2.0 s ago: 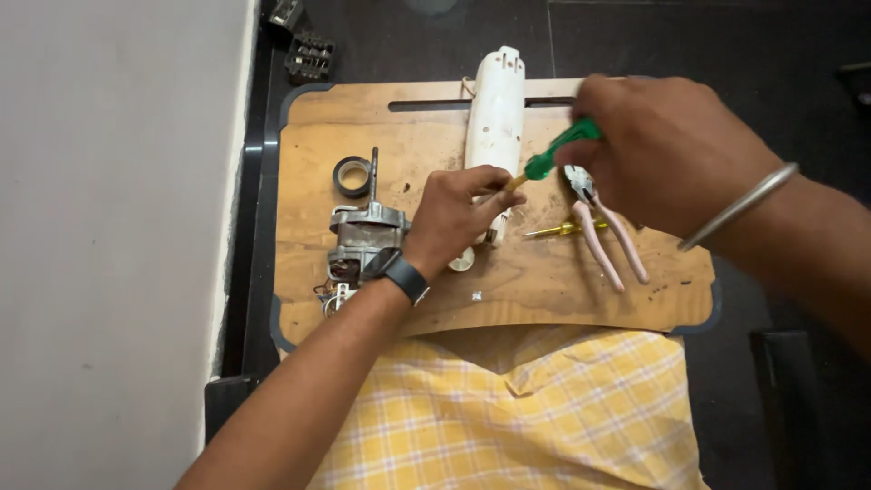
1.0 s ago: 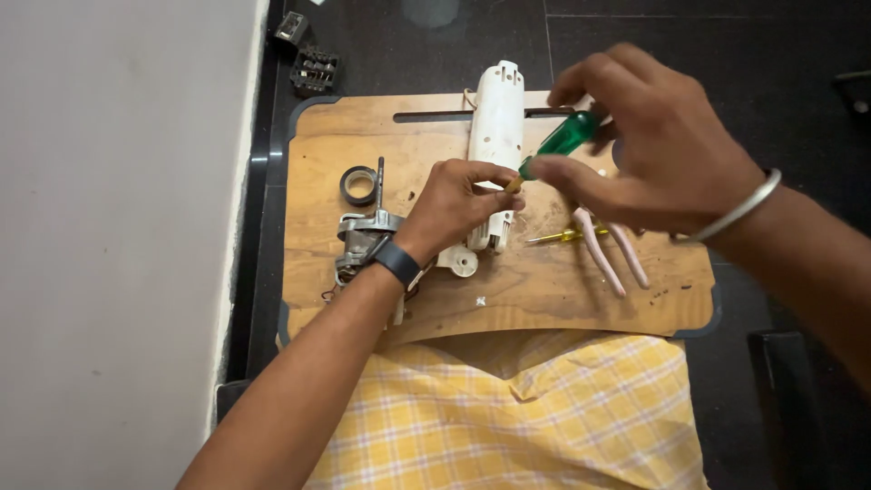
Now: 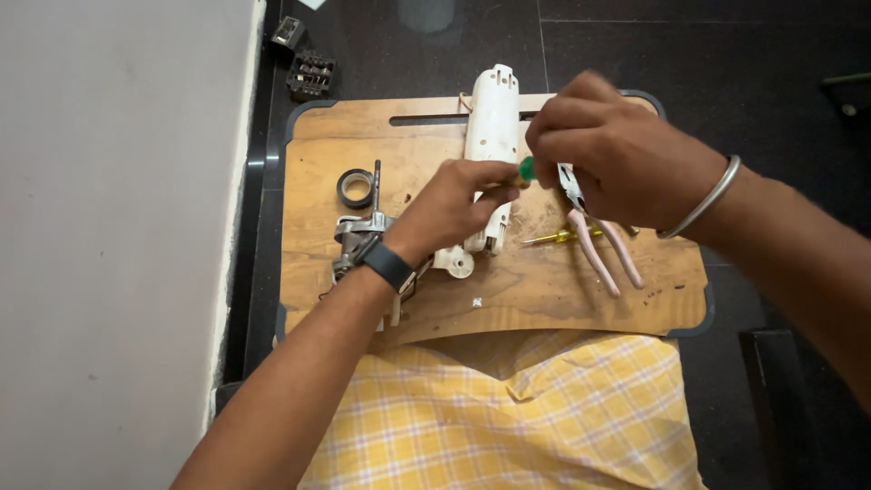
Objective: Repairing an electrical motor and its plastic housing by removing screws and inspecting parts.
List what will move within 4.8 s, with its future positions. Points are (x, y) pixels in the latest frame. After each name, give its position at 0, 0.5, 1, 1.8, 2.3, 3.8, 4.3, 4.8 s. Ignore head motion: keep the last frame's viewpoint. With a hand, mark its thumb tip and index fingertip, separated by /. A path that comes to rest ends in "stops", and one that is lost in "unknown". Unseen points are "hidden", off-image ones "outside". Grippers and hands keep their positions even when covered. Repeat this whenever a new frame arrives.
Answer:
green-handled screwdriver with yellow shaft: (528, 169) (535, 163) (522, 159) (522, 157) (526, 160) hidden hidden (642, 197)
long white plastic housing: (491, 155) (491, 155) (491, 155) (491, 155) (491, 155) (527, 152) (519, 162) (523, 175)
left hand: (518, 196)/(526, 180) (530, 196)/(537, 160) (535, 199)/(494, 178) (517, 190)/(521, 181) (530, 204)/(527, 159) (508, 248)/(474, 197) (509, 247)/(472, 198) (505, 257)/(474, 202)
right hand: (558, 182)/(542, 174) (561, 148)/(565, 129) (541, 132)/(594, 88) (558, 114)/(538, 97) (545, 135)/(540, 116) unknown

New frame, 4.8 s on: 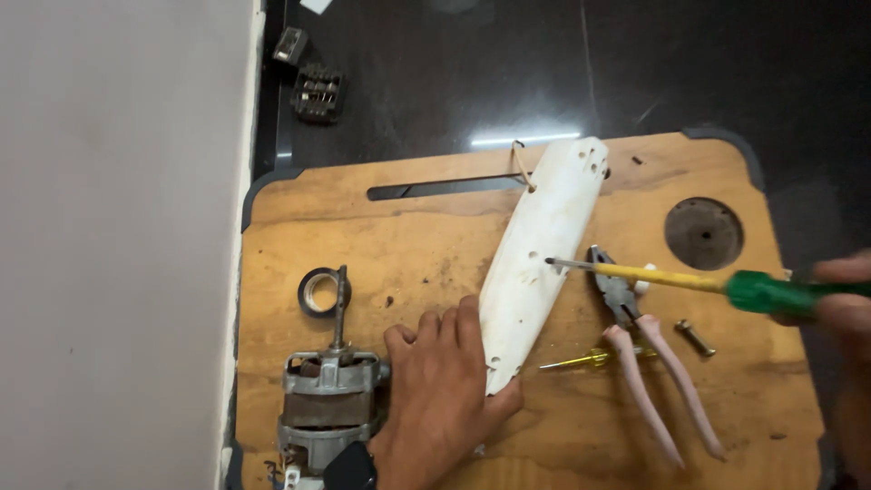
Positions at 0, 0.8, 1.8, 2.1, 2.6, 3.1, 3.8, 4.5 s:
green-handled screwdriver with yellow shaft: (735, 289) (686, 276) (685, 294) (677, 280) (690, 291) (698, 304) (689, 277) (700, 306)
left hand: (513, 385)/(467, 299) (565, 319)/(505, 266) (559, 323)/(508, 267) (561, 323)/(510, 267) (558, 318)/(506, 263) (557, 315)/(506, 261) (555, 308)/(502, 253) (554, 302)/(498, 249)
right hand: (848, 310)/(819, 287) (748, 259)/(769, 277) (683, 285)/(693, 322) (672, 312)/(669, 290) (766, 275)/(732, 292) (758, 361)/(779, 278) (809, 286)/(784, 262) (776, 359)/(777, 304)

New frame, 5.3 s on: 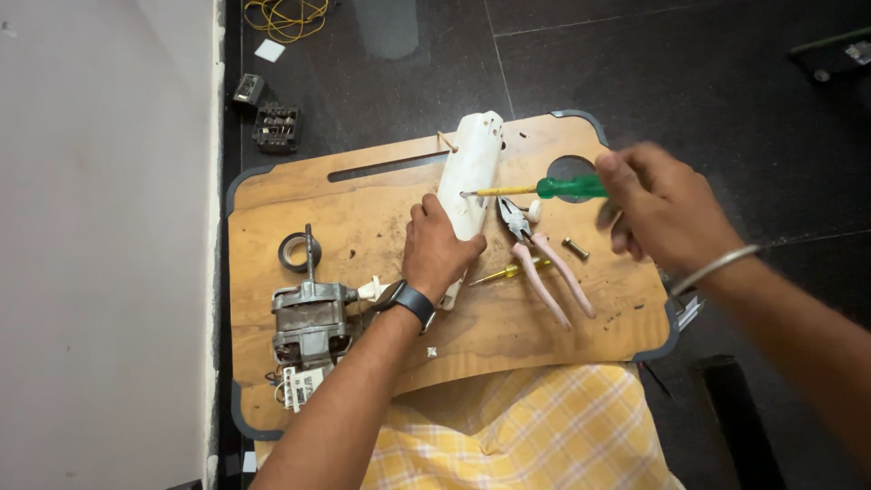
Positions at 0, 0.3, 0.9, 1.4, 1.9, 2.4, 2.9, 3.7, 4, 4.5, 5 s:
green-handled screwdriver with yellow shaft: (544, 188) (547, 191) (548, 194) (551, 195) (545, 203) (576, 189) (652, 267) (599, 259) (597, 255) (592, 256) (566, 235)
long white plastic housing: (464, 199) (465, 199) (465, 197) (466, 199) (467, 198) (461, 197) (457, 196) (446, 192) (447, 191) (451, 194) (456, 188)
right hand: (594, 175)/(615, 166) (586, 209)/(593, 182) (606, 181)/(615, 202) (585, 210)/(605, 175) (567, 217)/(578, 189) (601, 216)/(605, 202) (685, 288)/(694, 271) (624, 285)/(643, 263) (621, 278)/(639, 257) (615, 279)/(633, 254) (591, 242)/(594, 230)

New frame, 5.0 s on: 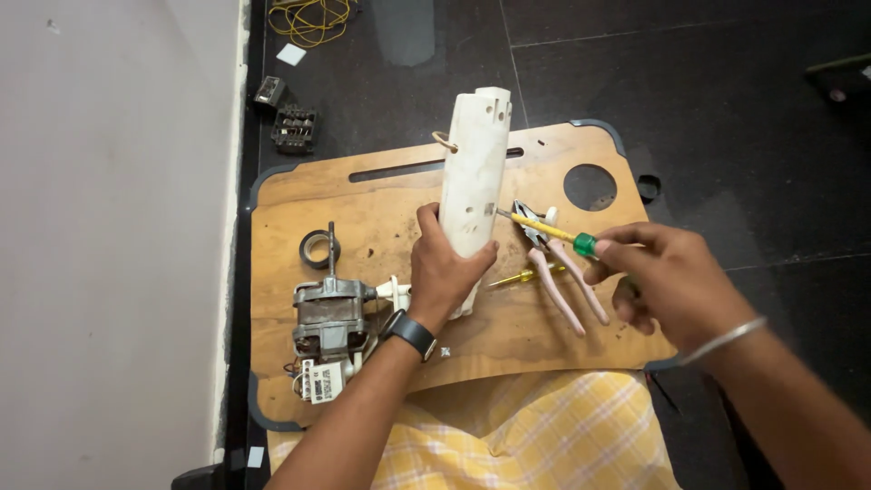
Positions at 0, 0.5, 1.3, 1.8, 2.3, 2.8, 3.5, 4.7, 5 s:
green-handled screwdriver with yellow shaft: (580, 242) (587, 236) (579, 242) (580, 239) (585, 242) (580, 239) (573, 213) stops
right hand: (605, 250)/(608, 239) (623, 230)/(623, 244) (592, 263)/(587, 244) (596, 260)/(588, 254) (614, 231)/(607, 248) (611, 256)/(576, 236) (649, 189)/(633, 225) (627, 220)/(621, 199) (638, 198)/(636, 227)

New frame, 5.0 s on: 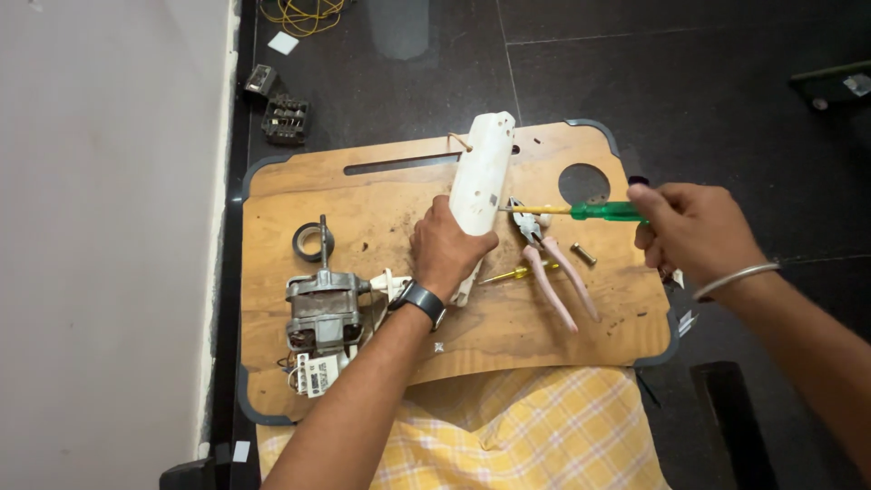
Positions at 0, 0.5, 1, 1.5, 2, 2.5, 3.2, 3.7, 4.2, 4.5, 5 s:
right hand: (643, 196)/(639, 225) (638, 188)/(637, 228) (631, 200)/(636, 210) (636, 188)/(636, 211) (622, 204)/(628, 216) (620, 211)/(630, 204) (590, 225)/(611, 167) (593, 224)/(614, 177) (600, 208)/(626, 182) (606, 213)/(610, 216) (613, 183)/(620, 181)

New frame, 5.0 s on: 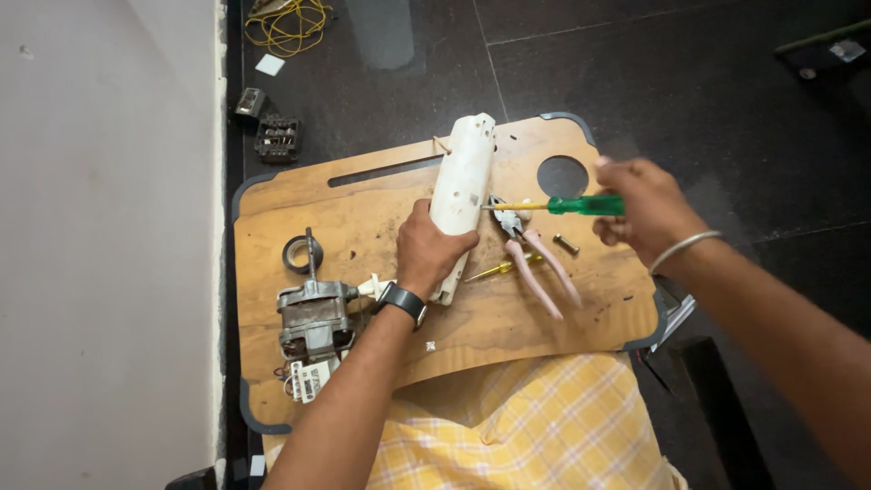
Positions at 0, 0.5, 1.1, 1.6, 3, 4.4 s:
green-handled screwdriver with yellow shaft: (555, 206) (551, 203) (669, 195) (639, 207) (586, 204) hidden
long white plastic housing: (457, 199) (457, 199) (438, 199) (439, 212) (453, 224) (454, 222)
left hand: (473, 234)/(437, 209) (474, 235)/(439, 208) (463, 255)/(424, 209) (464, 268)/(430, 225) (473, 279)/(438, 229) (473, 277)/(443, 224)
right hand: (582, 179)/(593, 176) (575, 212)/(570, 204) (731, 223)/(725, 215) (706, 223)/(698, 239) (655, 210)/(682, 195) unknown

